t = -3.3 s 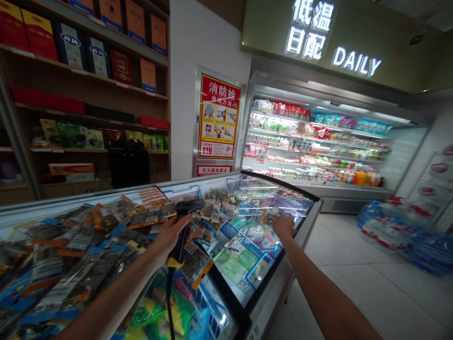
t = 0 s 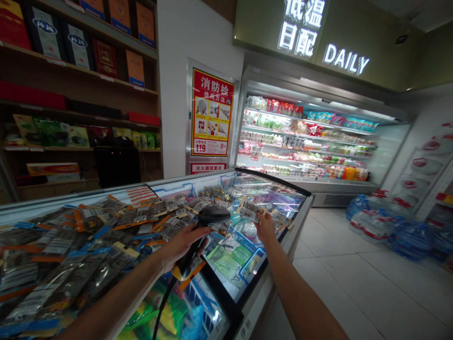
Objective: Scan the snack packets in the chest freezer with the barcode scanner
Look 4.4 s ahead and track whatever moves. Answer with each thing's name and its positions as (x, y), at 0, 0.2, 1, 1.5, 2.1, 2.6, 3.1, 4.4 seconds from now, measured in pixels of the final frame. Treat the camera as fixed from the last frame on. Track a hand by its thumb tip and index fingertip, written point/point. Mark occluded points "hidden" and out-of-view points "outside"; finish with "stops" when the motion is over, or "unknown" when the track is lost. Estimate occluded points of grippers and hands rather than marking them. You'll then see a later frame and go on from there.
black barcode scanner: (205, 226) (205, 226) (191, 222) (191, 219) (193, 220) (207, 226) (210, 226) (209, 222)
orange-edged snack packet: (250, 212) (250, 212) (268, 215) hidden hidden hidden hidden hidden
orange-edged snack packet: hidden hidden (220, 225) (220, 225) (224, 224) (252, 217) (260, 214) (258, 213)
left hand: (213, 227)/(207, 238) (214, 230)/(206, 240) (202, 222)/(195, 233) (201, 221)/(194, 231) (202, 222)/(195, 232) (215, 230)/(207, 242) (219, 231)/(211, 242) (216, 229)/(208, 238)
right hand: (258, 213)/(261, 211) (259, 212)/(261, 210) (265, 212)/(270, 207) (241, 223)/(245, 221) (224, 231)/(231, 221) (259, 217)/(261, 211) (267, 215)/(269, 211) (267, 214)/(268, 209)

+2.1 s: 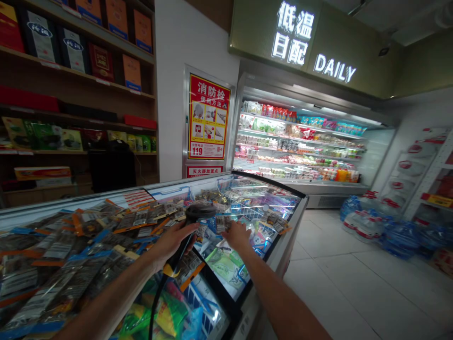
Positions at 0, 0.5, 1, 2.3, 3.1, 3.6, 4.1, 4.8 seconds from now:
black barcode scanner: (193, 222) (207, 227) (209, 227) (208, 223) (207, 221) (205, 212) (265, 214) (248, 213)
orange-edged snack packet: (223, 225) (250, 218) (257, 214) (255, 214) (254, 214) (276, 217) hidden hidden
left hand: (202, 223)/(195, 233) (214, 231)/(207, 243) (218, 232)/(211, 243) (215, 230)/(207, 239) (214, 227)/(208, 236) (217, 219)/(212, 225) (252, 216)/(247, 208) (211, 210)/(210, 201)
right hand: (222, 233)/(229, 223) (256, 218)/(257, 212) (264, 216)/(265, 212) (263, 215)/(265, 210) (263, 214)/(263, 210) (267, 210)/(268, 206) (264, 208)/(257, 211) (248, 205)/(244, 210)

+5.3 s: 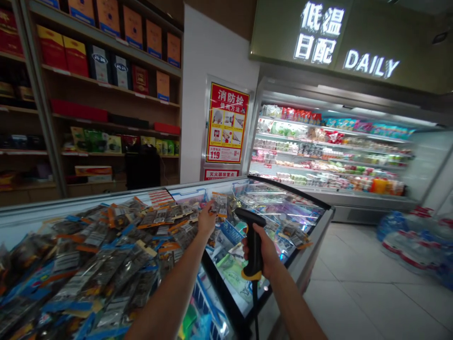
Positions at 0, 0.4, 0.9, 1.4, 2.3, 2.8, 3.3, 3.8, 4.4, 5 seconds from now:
black barcode scanner: (253, 235) (262, 231) (272, 215) (280, 229) (266, 242) (271, 237) (296, 237) (299, 238) (276, 243) (271, 244)
orange-edged snack packet: (219, 205) (222, 206) (239, 210) hidden hidden hidden hidden hidden hidden hidden
yellow-edged snack packet: hidden hidden hidden (219, 218) (219, 209) (227, 210) (235, 208) hidden hidden hidden
clear brown snack packet: hidden hidden hidden hidden hidden hidden hidden hidden (223, 237) (224, 216)
left hand: (216, 214)/(215, 201) (217, 214)/(220, 201) (247, 225)/(252, 215) (218, 221)/(224, 214) (209, 213)/(208, 214) (221, 216)/(219, 215) (244, 224)/(240, 218) (249, 228)/(246, 215) (223, 243)/(224, 238) (227, 228)/(225, 215)
right hand: (253, 224)/(245, 231) (261, 220)/(255, 226) (272, 206)/(268, 211) (279, 220)/(274, 225) (266, 228)/(257, 236) (272, 225)/(264, 232) (295, 226)/(289, 232) (298, 227)/(292, 233) (275, 232)/(269, 237) (270, 232)/(263, 239)

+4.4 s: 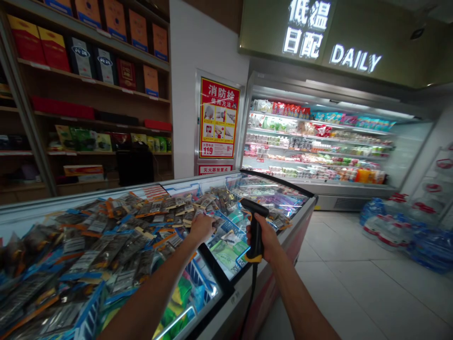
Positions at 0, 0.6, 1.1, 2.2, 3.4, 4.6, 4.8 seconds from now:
black barcode scanner: (256, 223) (251, 224) (253, 222) (274, 220) (242, 231) (264, 220) (271, 221)
clear brown snack packet: (213, 223) (214, 205) (219, 203) hidden hidden hidden hidden
clear brown snack packet: hidden hidden hidden hidden (188, 222) (225, 212) (230, 210)
left hand: (213, 227)/(214, 224) (217, 215)/(215, 204) (220, 210)/(216, 199) unknown
right hand: (254, 214)/(250, 219) (250, 213)/(245, 220) (252, 212)/(246, 219) (274, 210)/(270, 216) (240, 219)/(236, 226) (264, 210)/(260, 218) (271, 212)/(266, 218)

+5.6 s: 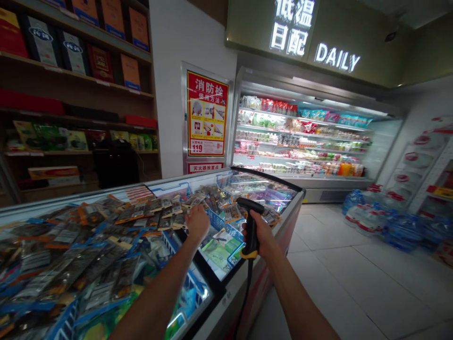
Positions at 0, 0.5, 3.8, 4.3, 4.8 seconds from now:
black barcode scanner: (251, 221) (242, 223) (38, 259) (77, 263) outside
left hand: (206, 215)/(204, 209) (192, 224)/(188, 213) (1, 274)/(55, 265) (57, 275)/(79, 269) outside/(38, 164)
right hand: (251, 210)/(246, 218) (241, 212)/(238, 221) unknown

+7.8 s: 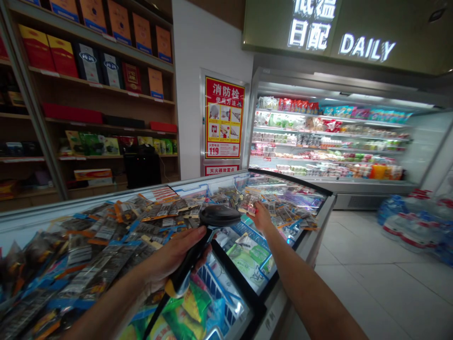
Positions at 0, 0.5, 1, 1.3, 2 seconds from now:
black barcode scanner: hidden hidden (173, 228) (175, 228) (188, 233)
orange-edged snack packet: (247, 204) (262, 207) hidden hidden hidden
orange-edged snack packet: hidden hidden (215, 210) (213, 210) (237, 204)
right hand: (255, 203)/(251, 200) (262, 205)/(265, 202) (266, 202)/(268, 196) (224, 207)/(230, 210) (247, 209)/(248, 202)

